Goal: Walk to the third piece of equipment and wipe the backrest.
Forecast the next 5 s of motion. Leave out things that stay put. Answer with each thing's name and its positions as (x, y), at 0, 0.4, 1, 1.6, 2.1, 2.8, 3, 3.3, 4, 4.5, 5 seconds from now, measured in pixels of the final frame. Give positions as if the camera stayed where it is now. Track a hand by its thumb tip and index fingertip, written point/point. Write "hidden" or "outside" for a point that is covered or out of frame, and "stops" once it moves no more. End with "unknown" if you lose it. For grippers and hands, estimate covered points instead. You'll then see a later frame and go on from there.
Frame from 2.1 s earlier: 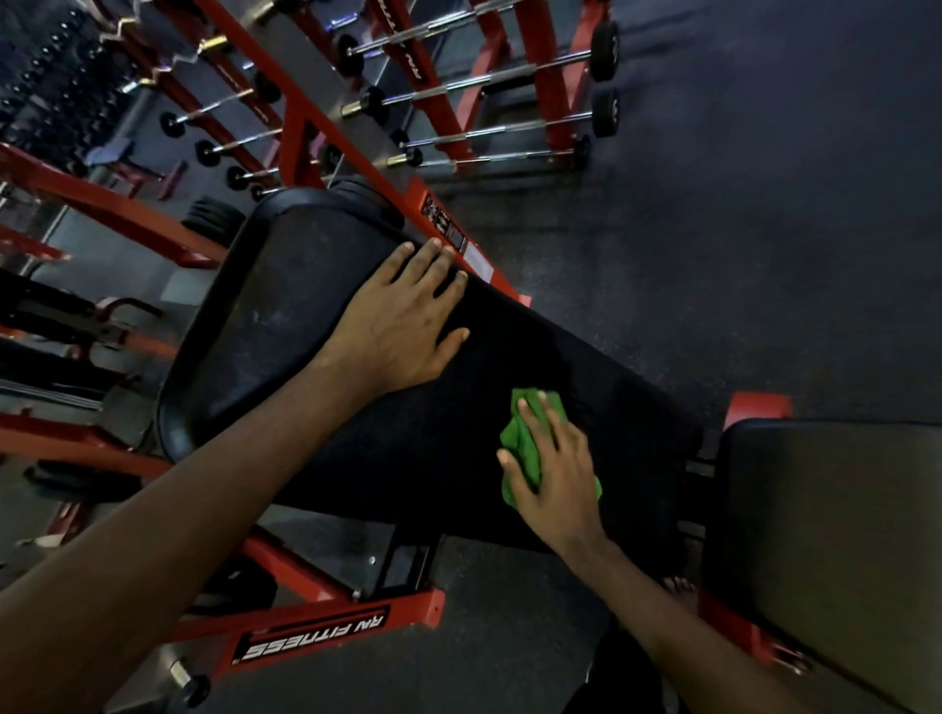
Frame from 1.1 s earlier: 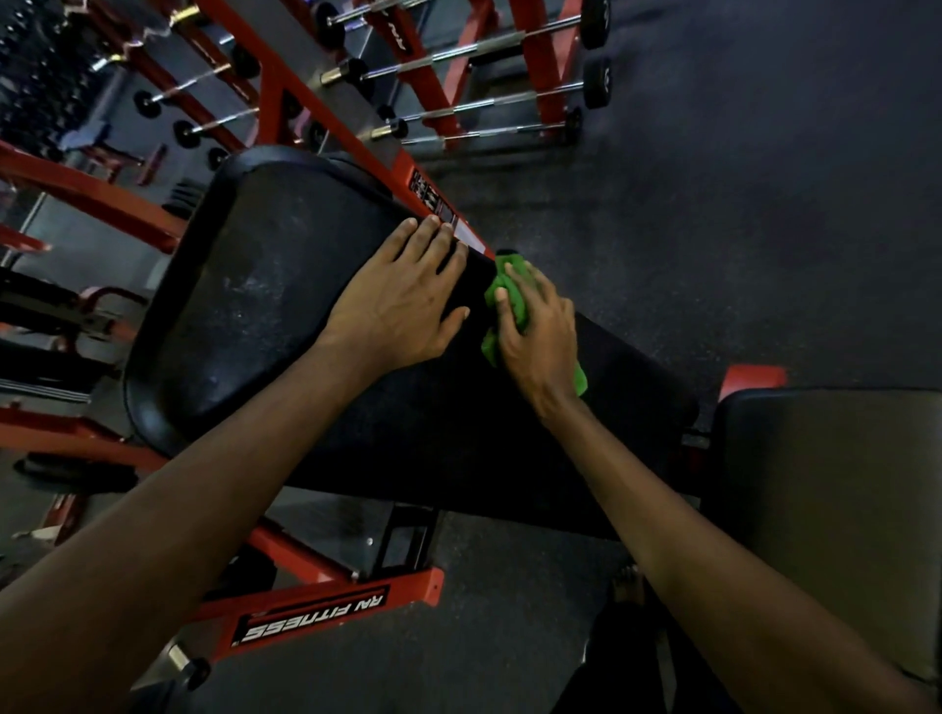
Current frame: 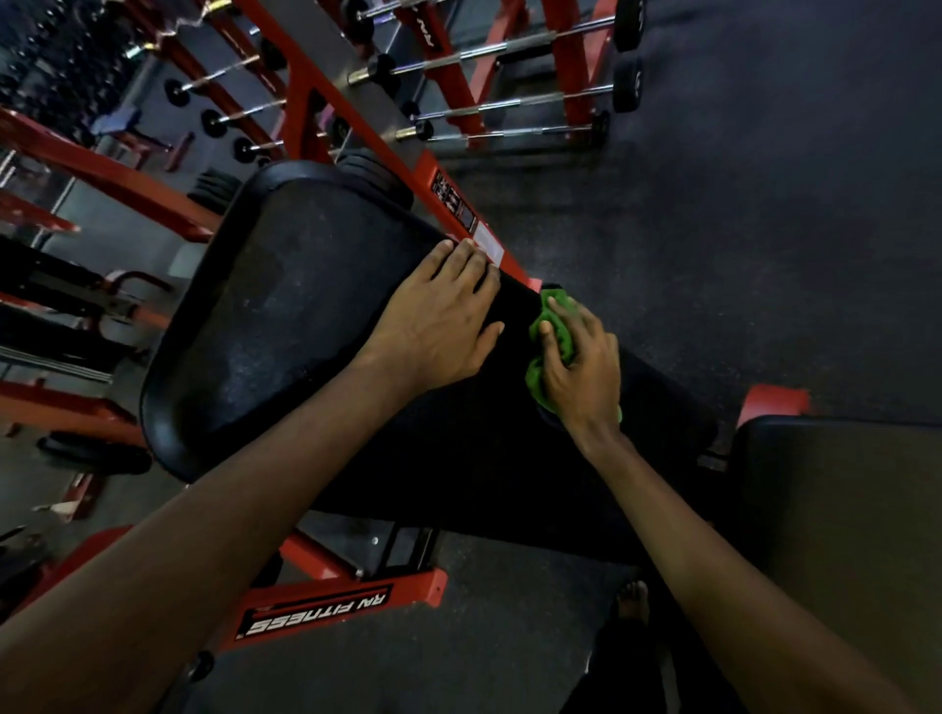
green cleaning cloth: (553, 346) (596, 393) (610, 382) (609, 383) (618, 428) (625, 369) (594, 384) (626, 386) (643, 424) (560, 511) (589, 484)
left hand: (492, 322)/(477, 266) (531, 337)/(533, 280) (533, 342)/(530, 281) (536, 343)/(527, 284) (567, 358)/(564, 300) (570, 359)/(565, 300) (569, 360)/(565, 301) (570, 360)/(565, 300) (597, 375)/(603, 321) (599, 383)/(611, 327) (600, 384)/(611, 329)
right hand: (549, 327)/(552, 303) (594, 381)/(603, 357) (613, 358)/(616, 346) (608, 364)/(614, 349) (616, 416)/(627, 393) (628, 353)/(633, 337) (588, 370)/(594, 344) (627, 370)/(627, 350) (644, 405)/(650, 389) (547, 498)/(557, 460) (585, 464)/(597, 438)

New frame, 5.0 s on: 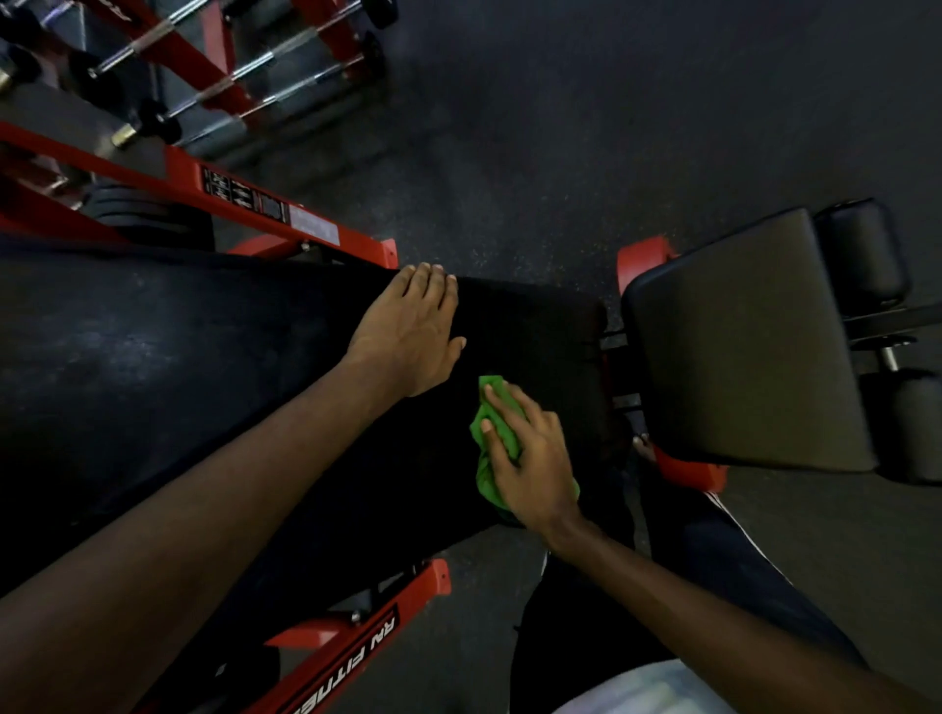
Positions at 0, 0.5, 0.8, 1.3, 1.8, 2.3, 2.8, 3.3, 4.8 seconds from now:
green cleaning cloth: (502, 439) (515, 321) (530, 312) (518, 310) (533, 351) (555, 322) (568, 307) (559, 314) (585, 308)
left hand: (463, 331)/(447, 265) (466, 327)/(448, 266) (466, 327)/(448, 266) (479, 324)/(454, 270) (504, 319)/(498, 268) (524, 333)/(517, 275) (536, 335)/(526, 279) (537, 325)/(527, 281) (551, 328)/(549, 286)
right hand: (488, 421)/(488, 386) (502, 301)/(501, 281) (523, 294)/(521, 281) (517, 289)/(513, 279) (525, 334)/(524, 312) (548, 306)/(547, 293) (569, 289)/(570, 291) (556, 298)/(549, 285) (591, 295)/(590, 304)

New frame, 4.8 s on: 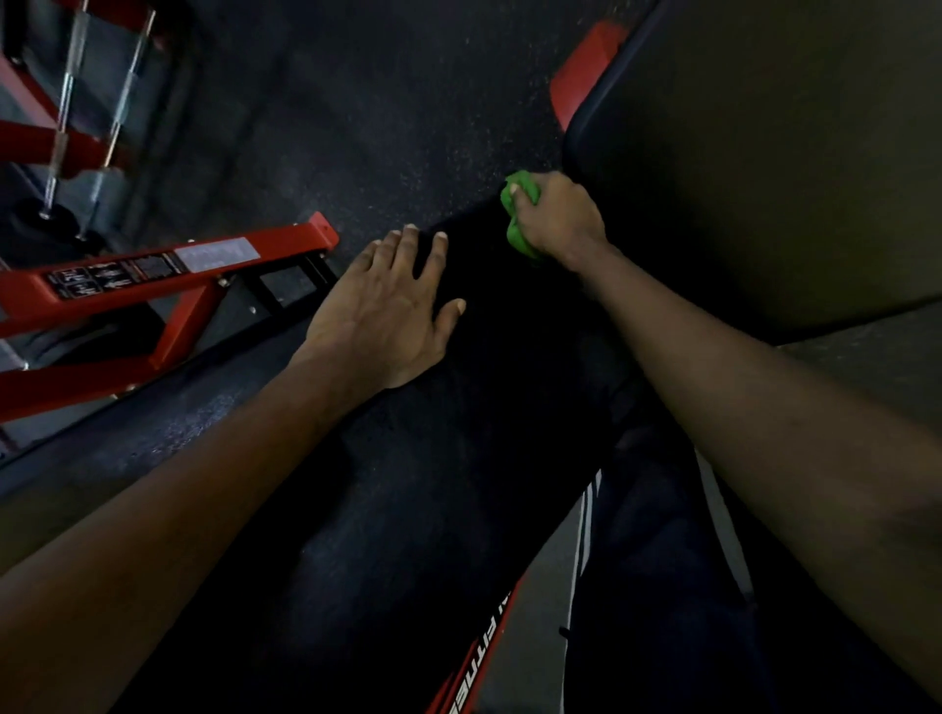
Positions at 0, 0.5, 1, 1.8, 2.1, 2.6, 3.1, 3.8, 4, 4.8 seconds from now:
green cleaning cloth: (521, 210) (514, 267) (493, 209) (567, 355) (584, 321) (527, 247) (544, 278) (637, 352) (610, 382) (597, 413)
left hand: (457, 298)/(430, 230) (457, 300)/(430, 232) (458, 300)/(430, 234) (504, 297)/(505, 233) (506, 296)/(506, 236) (504, 297)/(502, 234) (512, 302)/(506, 235) stops
right hand: (517, 191)/(527, 198) (496, 281)/(508, 227) (495, 190)/(503, 188) (545, 352)/(553, 309) (583, 314)/(588, 298) (524, 233)/(526, 225) (540, 274)/(543, 251) (642, 335)/(647, 331) (599, 371)/(609, 346) (590, 395)/(594, 368)

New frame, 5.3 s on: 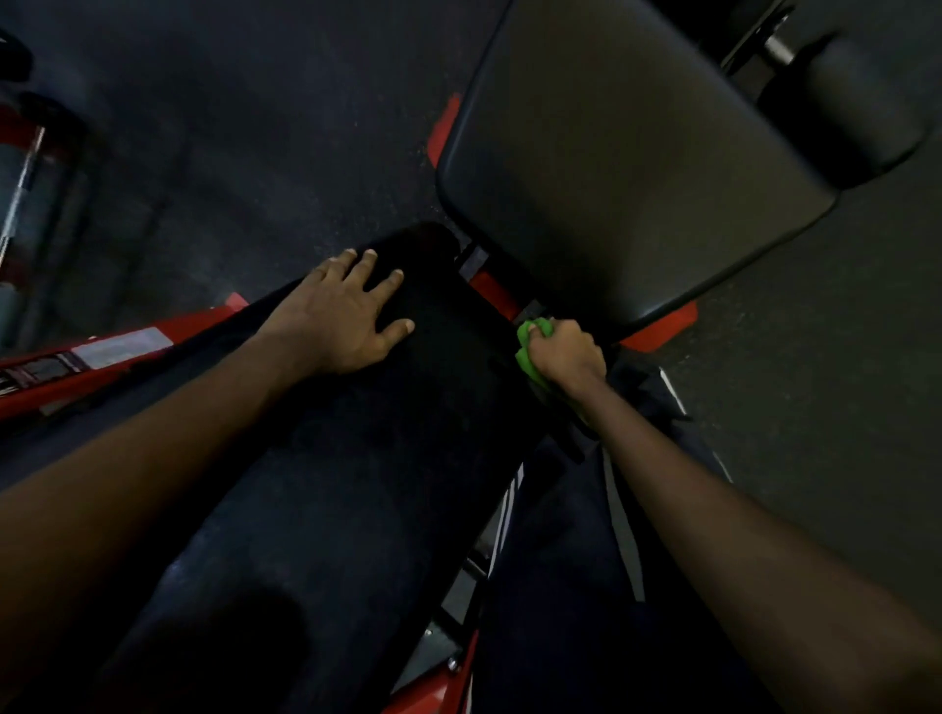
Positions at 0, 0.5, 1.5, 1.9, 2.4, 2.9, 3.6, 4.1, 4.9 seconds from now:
green cleaning cloth: (531, 347) (583, 356) outside outside outside outside outside outside (105, 403)
left hand: (411, 320)/(396, 263) (239, 229)/(198, 179) unknown
right hand: (531, 329)/(549, 339) (537, 302)/(537, 299) unknown

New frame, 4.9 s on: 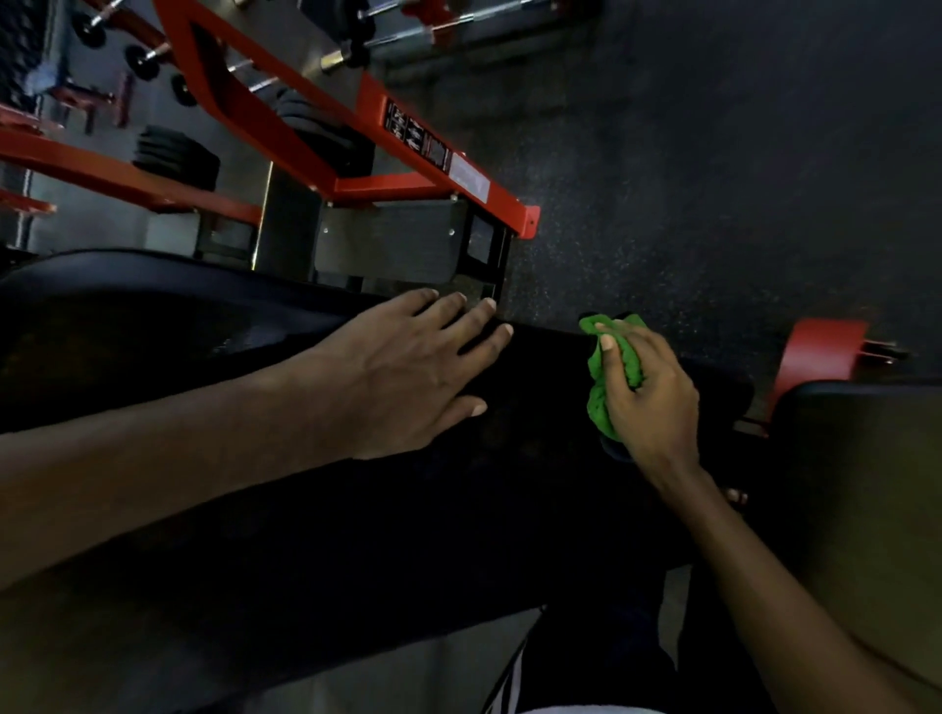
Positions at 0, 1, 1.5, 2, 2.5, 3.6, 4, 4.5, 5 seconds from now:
green cleaning cloth: (612, 371) (662, 375) (686, 383) (708, 384) (745, 401) (639, 453) (558, 518) (381, 452) (98, 455)
left hand: (492, 397)/(517, 309) (604, 394)/(608, 321) (627, 428)/(647, 357) (650, 424)/(667, 354) (657, 423)/(670, 356) (443, 409)/(429, 322) (167, 637)/(163, 496) (73, 661)/outside outside
right hand: (612, 341)/(605, 325) (658, 351)/(651, 344) (679, 360)/(674, 346) (706, 354)/(700, 353) (737, 353)/(731, 361) (632, 383)/(603, 384) (529, 469)/(523, 437) (342, 465)/(339, 389) outside

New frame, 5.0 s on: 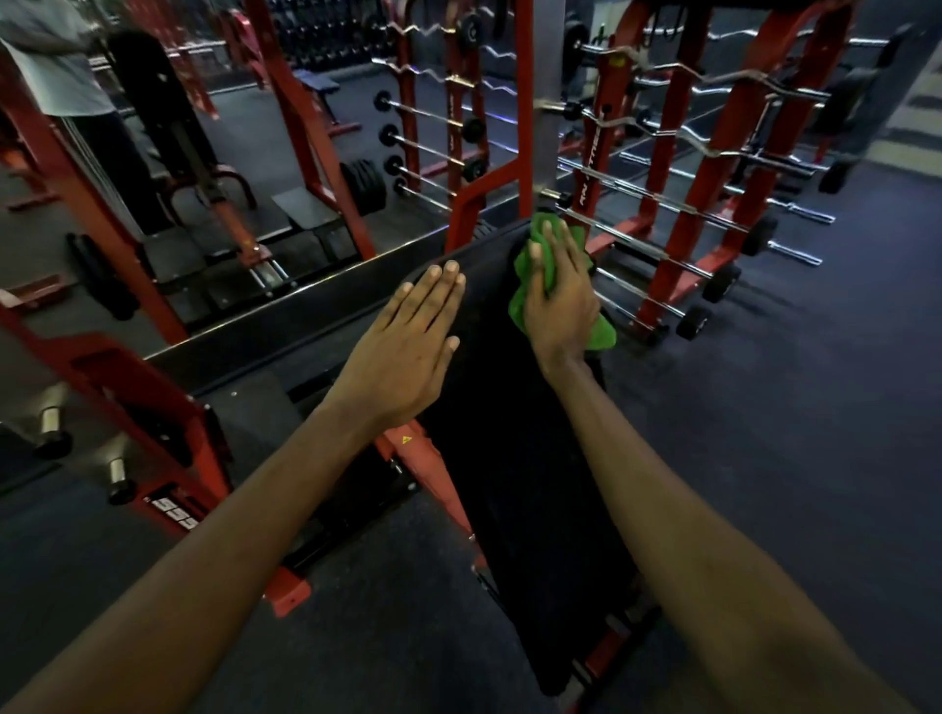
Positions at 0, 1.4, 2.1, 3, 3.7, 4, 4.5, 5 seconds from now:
green cleaning cloth: (551, 280) (539, 401) (565, 278) (571, 369) (527, 428) (522, 443) (591, 421) (521, 429)
left hand: (452, 333)/(453, 274) (455, 346)/(454, 278) (451, 349)/(433, 285) (448, 377)/(435, 318) (448, 379)/(440, 319) (460, 434)/(466, 382) (469, 433)/(467, 381) (461, 434)/(469, 384)
right hand: (536, 250)/(544, 227) (523, 395)/(529, 360) (555, 251)/(565, 228) (567, 359)/(581, 335) (523, 422)/(534, 387) (503, 435)/(516, 403) (589, 403)/(604, 387) (508, 413)/(517, 385)

